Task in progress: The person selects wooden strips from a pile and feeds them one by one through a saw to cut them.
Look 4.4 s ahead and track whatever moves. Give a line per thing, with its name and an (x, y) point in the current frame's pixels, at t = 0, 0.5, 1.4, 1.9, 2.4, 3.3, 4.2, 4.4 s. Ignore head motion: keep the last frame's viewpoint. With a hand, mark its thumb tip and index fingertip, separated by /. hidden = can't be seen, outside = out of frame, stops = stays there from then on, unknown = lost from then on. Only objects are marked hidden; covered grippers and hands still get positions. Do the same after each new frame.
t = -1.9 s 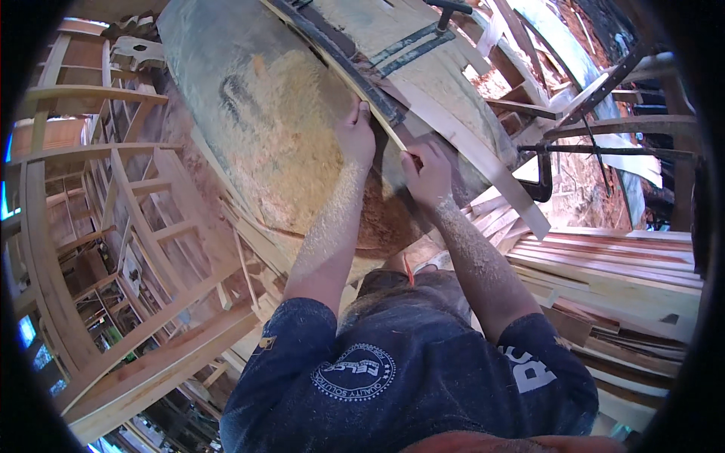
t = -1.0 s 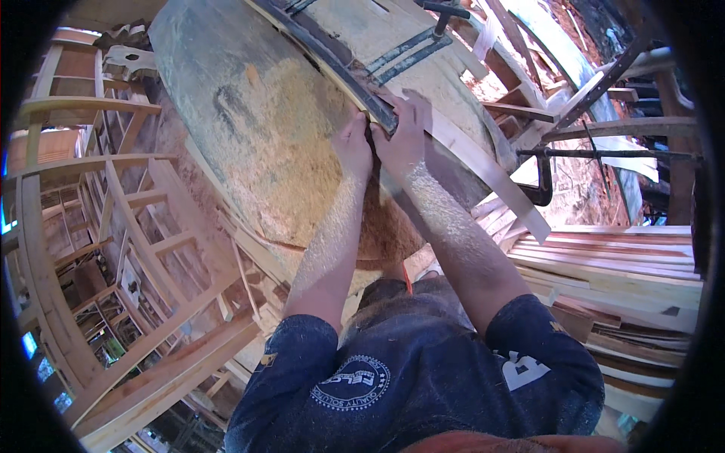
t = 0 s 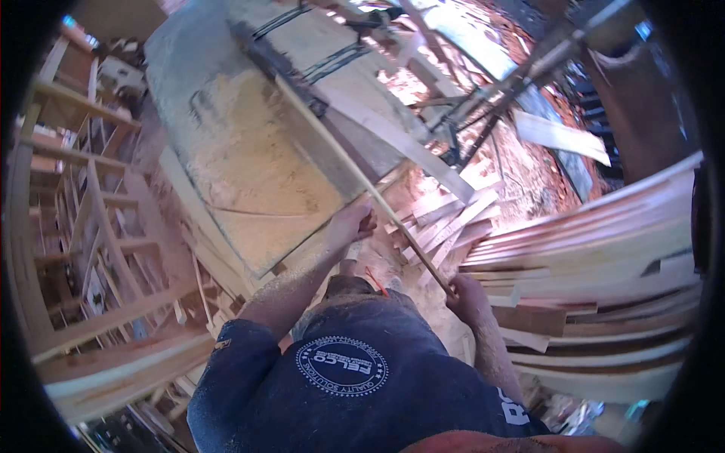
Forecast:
pale yellow wooden strip: (365, 183) (486, 144) (379, 215) (369, 203) (343, 161) (330, 145) (316, 124) (313, 119)
left hand: (367, 200)/(374, 209) (471, 241)/(471, 230) (352, 186)/(348, 174) (325, 150)/(317, 141) (310, 120)/(308, 115) (295, 106)/(291, 98) (324, 132)/(320, 128) (321, 129)/(316, 125)
right hand: (451, 292)/(452, 284) (455, 309)/(460, 297) (439, 301)/(436, 294) (437, 292)/(436, 284) (409, 252)/(411, 244) (395, 233)/(396, 225) (376, 203)/(375, 198) (371, 199)/(370, 192)

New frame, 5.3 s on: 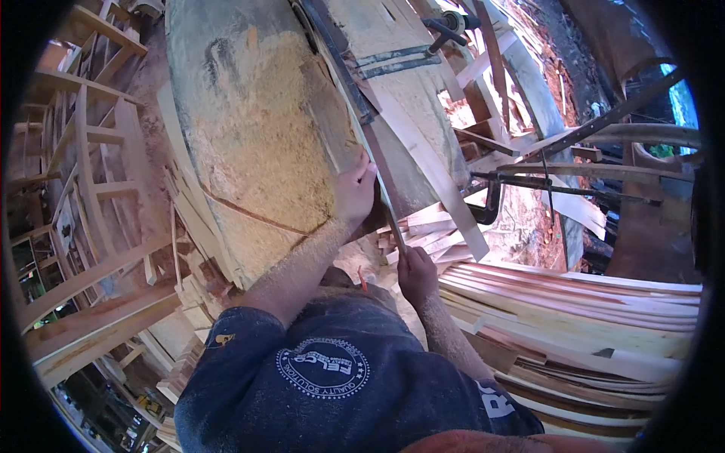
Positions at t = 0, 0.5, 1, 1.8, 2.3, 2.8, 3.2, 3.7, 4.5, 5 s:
pale yellow wooden strip: (362, 142) (349, 101) (345, 90) (374, 172) (400, 281) (259, 386) outside (213, 451) hidden hidden
left hand: (372, 156)/(363, 143) (353, 113)/(347, 107) (344, 101)/(339, 93) (390, 209)/(381, 191) (422, 309)/(408, 294) (331, 396)/(317, 388) outside outside (303, 379)/(284, 367) (397, 306)/(391, 291)
right hand: (403, 253)/(403, 246) (386, 206)/(388, 199) (379, 192)/(382, 186) (417, 291)/(420, 289) (441, 337)/(435, 345) (351, 391)/(345, 380) (318, 430)/(311, 422) (339, 406)/(336, 395) (452, 351)/(455, 354) (434, 373)/(436, 373)

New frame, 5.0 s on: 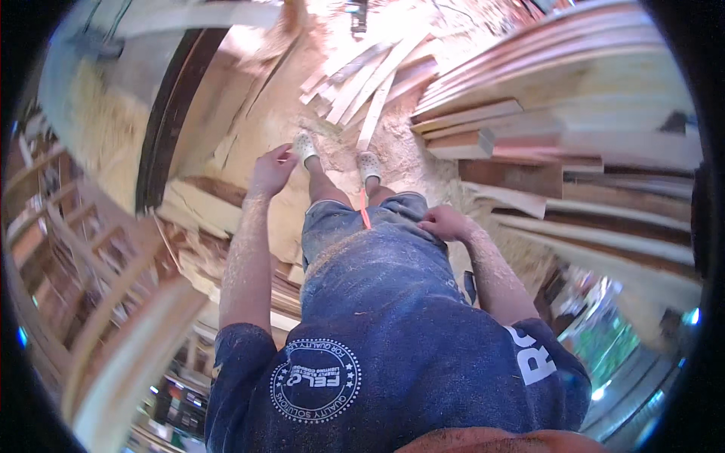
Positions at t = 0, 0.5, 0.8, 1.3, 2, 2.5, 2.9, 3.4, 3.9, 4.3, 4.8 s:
light pinkish wooden strip: (376, 110) (376, 110) (378, 102) (402, 106) (320, 119) (237, 111) (196, 122) (163, 107) (134, 115) (139, 103) (154, 87)
left hand: (298, 156)/(289, 144) (347, 121)/(341, 121) (375, 138)/(358, 124) (391, 142)/(385, 136) (228, 127)/(240, 102) (182, 134)/(167, 124) (185, 105)/(173, 98) (142, 77)/(127, 83) (94, 105)/(112, 78) (105, 92)/(123, 76) (131, 67)/(134, 59)
right hand: (420, 225)/(429, 225) (413, 221)/(419, 222) (433, 224)/(436, 226) (441, 211)/(443, 212) (427, 131)/(425, 104) (336, 171)/(338, 157) (302, 172)/(296, 153) (270, 158)/(290, 166) (248, 163)/(236, 107) (273, 158)/(270, 140) (270, 156)/(266, 134)

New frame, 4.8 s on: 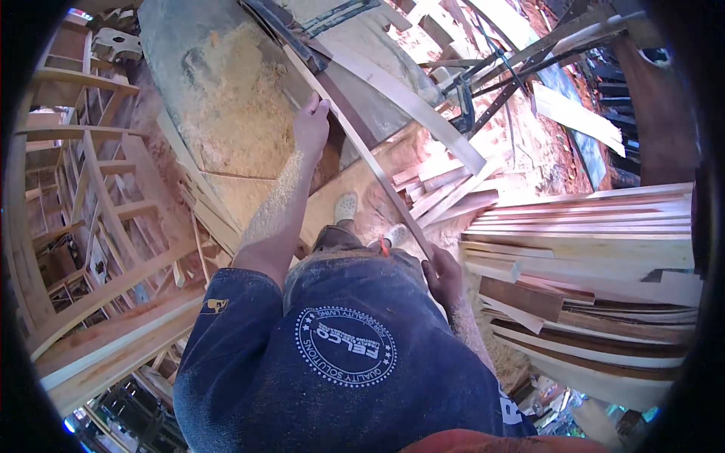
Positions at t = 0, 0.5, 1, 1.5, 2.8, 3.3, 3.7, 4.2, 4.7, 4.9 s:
light pinkish wooden strip: (360, 147) (350, 128) (344, 118) (339, 111) (328, 96) (322, 89) (318, 84) (313, 80) (316, 81) (322, 92)
left hand: (325, 97)/(322, 86) (314, 81)/(309, 76) (312, 76)/(310, 73) (307, 73)/(307, 67) (295, 61)/(294, 53) (293, 55)/(290, 50) (289, 50)/(289, 46) (285, 47)/(285, 43) (292, 55)/(289, 53) (317, 87)/(315, 84)
right hand: (427, 260)/(430, 242) (422, 233)/(424, 219) (418, 225)/(418, 212) (414, 220)/(414, 206) (403, 204)/(403, 191) (398, 195)/(398, 182) (393, 187)/(394, 175) (389, 180)/(389, 169) (388, 177)/(388, 169) (397, 191)/(397, 181)

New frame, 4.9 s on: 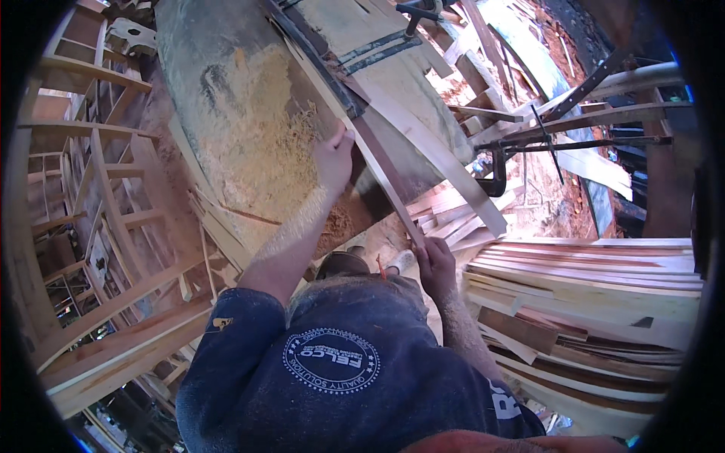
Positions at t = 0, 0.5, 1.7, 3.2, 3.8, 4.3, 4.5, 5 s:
light pinkish wooden strip: (355, 136) (354, 134) (342, 112) (333, 100) (358, 131) (337, 106) (334, 100) (331, 101)
left hand: (350, 130)/(346, 122) (349, 127)/(346, 122) (335, 103)/(342, 113) (323, 86)/(330, 95) (354, 130)/(351, 123) (328, 94)/(328, 88) (324, 90)/(324, 82) (320, 84)/(319, 76)
right hand: (422, 247)/(421, 236) (419, 248)/(421, 235) (406, 220)/(406, 211) (395, 199)/(396, 189) (423, 247)/(423, 238) (399, 208)/(403, 199) (395, 203)/(399, 193) (390, 198)/(394, 188)

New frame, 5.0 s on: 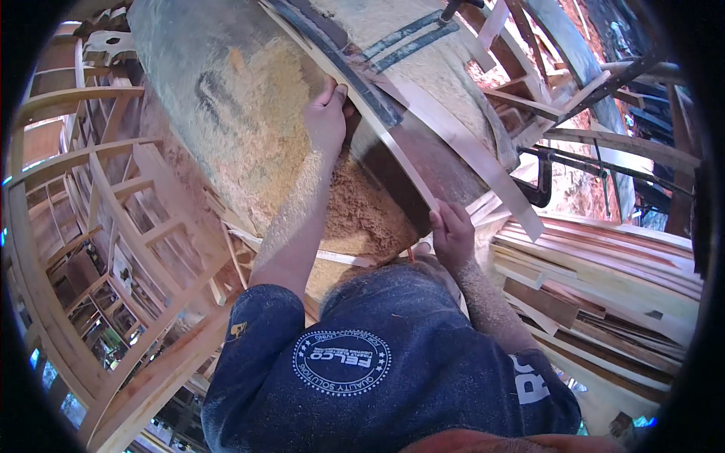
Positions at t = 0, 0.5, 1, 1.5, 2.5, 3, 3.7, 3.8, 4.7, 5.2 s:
light pinkish wooden strip: (358, 104) (357, 101) (386, 133) (362, 103) (343, 84) (360, 86) (341, 80) (342, 77) (328, 50) (427, 183)
left hand: (342, 84)/(337, 72) (335, 73)/(341, 68) (399, 158)/(393, 145) (360, 127)/(370, 119) (333, 97)/(339, 104) (361, 122)/(361, 106) (358, 116)/(367, 119) (357, 113)/(365, 117) (354, 87)/(353, 86) (449, 231)/(447, 224)
right hand: (433, 211)/(436, 198) (430, 201)/(433, 192) (456, 248)/(457, 239) (432, 205)/(433, 193) (411, 175)/(414, 164) (420, 180)/(420, 169) (407, 163)/(411, 155) (405, 159)/(409, 151) (399, 133)/(406, 120) (484, 272)/(489, 269)

